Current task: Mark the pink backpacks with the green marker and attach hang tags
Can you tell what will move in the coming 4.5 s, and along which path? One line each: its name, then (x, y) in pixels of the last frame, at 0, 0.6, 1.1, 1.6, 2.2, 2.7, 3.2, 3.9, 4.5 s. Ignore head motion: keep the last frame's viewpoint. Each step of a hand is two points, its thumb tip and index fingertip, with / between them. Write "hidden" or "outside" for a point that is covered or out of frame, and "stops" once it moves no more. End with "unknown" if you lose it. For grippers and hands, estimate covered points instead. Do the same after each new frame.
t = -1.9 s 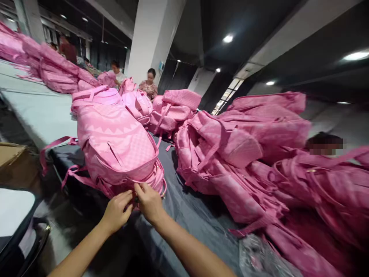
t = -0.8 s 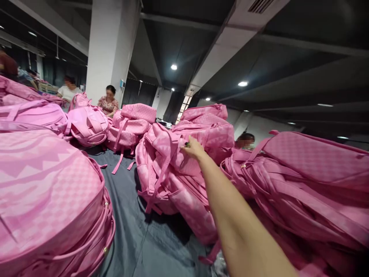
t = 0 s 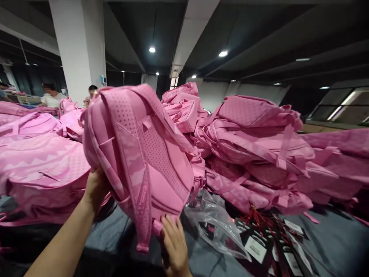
green marker: hidden hidden (208, 233) (206, 267) (191, 274) (189, 271) (204, 266) (197, 246) (195, 246)
pink backpack: (141, 158) (143, 205) (144, 249) (170, 269) (151, 254) (153, 252) (156, 242) (153, 235) (152, 233)
right hand: (166, 244)/(161, 225) (194, 211)/(192, 206) (212, 223)/(198, 208) (200, 268)/(207, 253) (188, 276)/(189, 260) (189, 270)/(187, 257) (194, 255)/(193, 251) (184, 238)/(186, 245) (184, 238)/(185, 244)

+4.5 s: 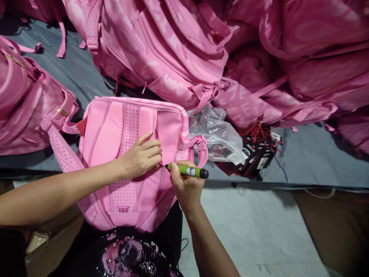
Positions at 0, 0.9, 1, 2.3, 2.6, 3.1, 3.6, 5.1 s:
green marker: (187, 170) (189, 164) (186, 165) (199, 218) (185, 233) (191, 198) (182, 188) (170, 185)
pink backpack: (131, 163) (138, 160) (135, 160) (168, 233) (168, 217) (168, 212) (168, 205) (164, 198)
left hand: (159, 158)/(156, 161) (158, 155)/(158, 160) (159, 155)/(159, 159) (158, 182)/(174, 167) (153, 173)/(173, 137) (162, 169)/(184, 144) (166, 160)/(177, 135) (154, 159)/(162, 133)
right hand: (174, 163)/(175, 167) (173, 161)/(174, 166) (172, 161)/(173, 165) (179, 201)/(181, 190) (170, 212)/(168, 206) (176, 190)/(175, 180) (172, 182)/(167, 180) (164, 180)/(160, 176)

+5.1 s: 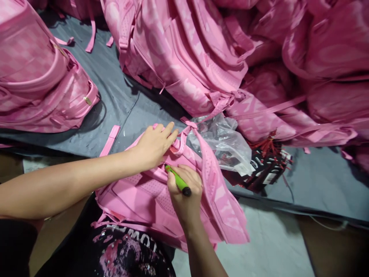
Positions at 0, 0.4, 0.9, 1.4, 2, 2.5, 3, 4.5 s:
green marker: (179, 180) (183, 183) (182, 184) (179, 186) (174, 188) (160, 178) (161, 176) (156, 172)
pink backpack: (170, 192) (173, 194) (177, 197) (184, 204) (184, 204) (175, 196) (174, 195) (164, 193)
left hand: (165, 155)/(176, 131) (166, 156)/(176, 131) (161, 162)/(178, 133) (149, 157)/(178, 134) (143, 153)/(164, 119) (142, 151)/(164, 122) (141, 149)/(163, 123) (142, 147)/(157, 123)
right hand: (174, 175)/(170, 170) (175, 174)/(173, 169) (176, 176)/(173, 172) (172, 178)/(169, 172) (166, 182)/(166, 176) (154, 175)/(153, 170) (152, 173)/(151, 168) (148, 165)/(148, 164)

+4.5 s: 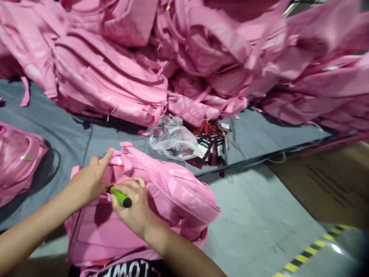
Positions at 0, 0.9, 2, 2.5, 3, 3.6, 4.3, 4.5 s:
green marker: (120, 197) hidden hidden (199, 159) (164, 205) (151, 213) (127, 203) (121, 196)
pink backpack: (138, 212) (140, 191) (139, 215) (140, 214) (141, 225) (129, 236) (138, 216) (131, 213)
black card tag: hidden hidden hidden (190, 170) (141, 195) (121, 205) hidden hidden
clear plastic bag: (173, 140) (175, 137) (175, 144) (171, 148) (178, 153) stops
left hand: (104, 178)/(110, 150) (106, 187)/(115, 154) (104, 184)/(112, 155) (105, 184)/(113, 154) (104, 183)/(109, 153) (108, 223)/(110, 211) (104, 208)/(91, 188) (106, 209)/(92, 187)
right hand: (110, 194)/(109, 193) (171, 152)/(172, 153) (169, 144)/(171, 144) (189, 172)/(189, 169) (152, 193)/(144, 198) (138, 199)/(132, 205) (129, 195)/(130, 197) (120, 197)/(113, 194)

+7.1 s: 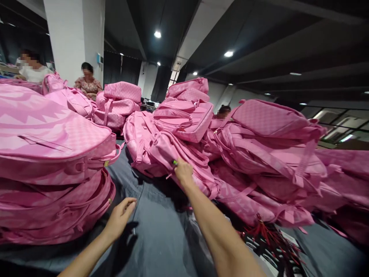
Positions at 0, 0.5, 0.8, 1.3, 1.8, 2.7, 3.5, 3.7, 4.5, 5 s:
green marker: (175, 163) (330, 187) outside outside outside hidden outside outside outside outside
pink backpack: (184, 162) (209, 115) outside outside outside outside (157, 255) (158, 253) (156, 247) (157, 248)
right hand: (180, 163)/(177, 164) (307, 176)/(283, 164) outside outside outside unknown

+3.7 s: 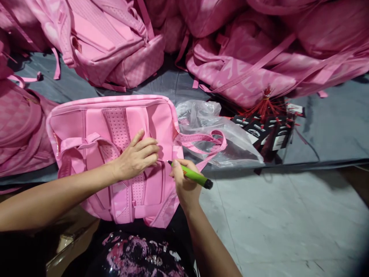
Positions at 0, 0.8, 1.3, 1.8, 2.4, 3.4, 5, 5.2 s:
green marker: (191, 175) (185, 163) (188, 162) (190, 167) (214, 208) (174, 211) (170, 166) (163, 164)
pink backpack: (115, 158) (114, 154) (115, 154) (116, 153) (125, 203) (159, 212) (149, 182) (148, 182)
left hand: (157, 159)/(154, 158) (154, 156)/(153, 159) (153, 155)/(152, 159) (154, 157)/(153, 160) (159, 180)/(145, 164) (148, 167)/(164, 123) (147, 146)/(147, 121) (145, 143)/(147, 121)
right hand: (172, 161)/(171, 163) (169, 155)/(170, 163) (168, 154)/(169, 162) (171, 157)/(171, 162) (184, 192)/(191, 168) (158, 194)/(153, 181) (158, 165)/(156, 165) (152, 165)/(151, 163)

